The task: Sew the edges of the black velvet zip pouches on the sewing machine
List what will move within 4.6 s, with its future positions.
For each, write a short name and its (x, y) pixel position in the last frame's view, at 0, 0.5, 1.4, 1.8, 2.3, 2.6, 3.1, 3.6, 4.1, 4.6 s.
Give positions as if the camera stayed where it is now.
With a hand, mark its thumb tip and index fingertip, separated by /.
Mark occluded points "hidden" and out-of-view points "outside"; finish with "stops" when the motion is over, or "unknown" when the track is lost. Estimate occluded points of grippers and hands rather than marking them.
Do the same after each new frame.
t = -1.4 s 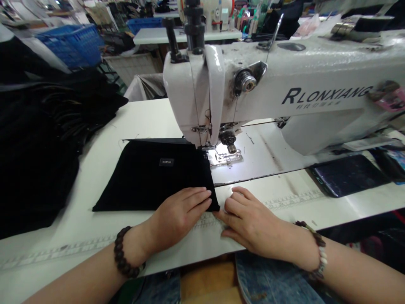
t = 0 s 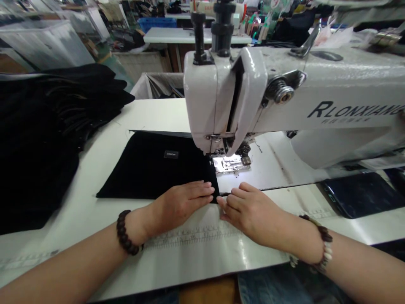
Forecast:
black velvet zip pouch: (161, 165) (161, 146) (158, 139) (151, 231) (174, 250) (176, 248) (178, 255) (180, 256) (179, 265) (178, 278)
left hand: (203, 203)/(212, 200) (203, 171)/(210, 171) (204, 162)/(207, 163) (197, 182)/(206, 174) (210, 189)/(211, 174) (212, 217)/(211, 192) outside outside outside outside
right hand: (220, 216)/(220, 206) (215, 188)/(213, 177) (214, 190)/(215, 180) (217, 190)/(216, 180) (219, 189)/(217, 180) (231, 206)/(230, 206) outside outside outside outside

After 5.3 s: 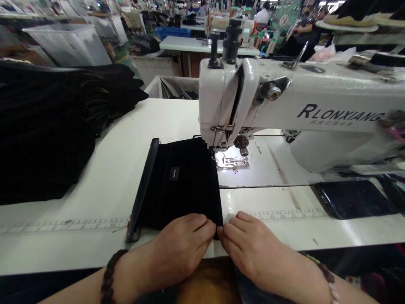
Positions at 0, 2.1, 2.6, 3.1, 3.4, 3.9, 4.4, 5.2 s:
black velvet zip pouch: (181, 187) (162, 151) (161, 204) (162, 204) (166, 192) (169, 165) (169, 159) (172, 151)
left hand: (206, 242)/(210, 241) (188, 190)/(193, 183) (193, 241)/(208, 221) (207, 244)/(218, 225) (205, 226)/(214, 211) (199, 189)/(209, 182) (200, 179)/(211, 174) (201, 167)/(209, 170)
right hand: (226, 248)/(223, 248) (221, 177)/(217, 176) (222, 243)/(212, 218) (239, 249)/(216, 232) (224, 224)/(216, 220) (213, 183)/(212, 187) (231, 164)/(231, 169) (238, 173)/(230, 175)

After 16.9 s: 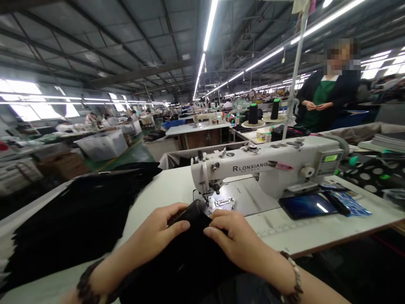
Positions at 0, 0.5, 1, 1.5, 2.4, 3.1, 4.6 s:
black velvet zip pouch: (187, 262) (181, 262) (175, 255) (166, 249) (177, 245) (189, 232) (187, 229)
left hand: (192, 222)/(198, 213) (191, 213)/(191, 219) (188, 206)/(183, 217) (181, 198)/(175, 210) (194, 207)/(191, 216) (202, 197)/(206, 197) unknown
right hand: (207, 230)/(214, 244) (205, 227)/(219, 240) (201, 231)/(211, 232) (196, 245)/(212, 252) (208, 233)/(198, 233) (212, 217)/(213, 222) (213, 226)/(211, 228)

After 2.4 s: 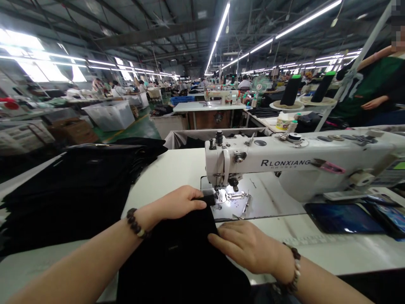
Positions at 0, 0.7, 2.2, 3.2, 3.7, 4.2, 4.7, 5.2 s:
black velvet zip pouch: (182, 252) (194, 224) (192, 223) (184, 209) (184, 207) stops
metal swing-away seam guide: (246, 204) (246, 204) (246, 204) (246, 204) (241, 207) (234, 195) stops
left hand: (206, 204)/(200, 213) (211, 186)/(215, 187) unknown
right hand: (224, 245)/(210, 240) (223, 213)/(223, 218) (223, 224)/(220, 224) (222, 211)/(218, 210) (239, 220)/(238, 211) (225, 219)/(226, 213) (226, 227)/(218, 223) (223, 228)/(225, 226)

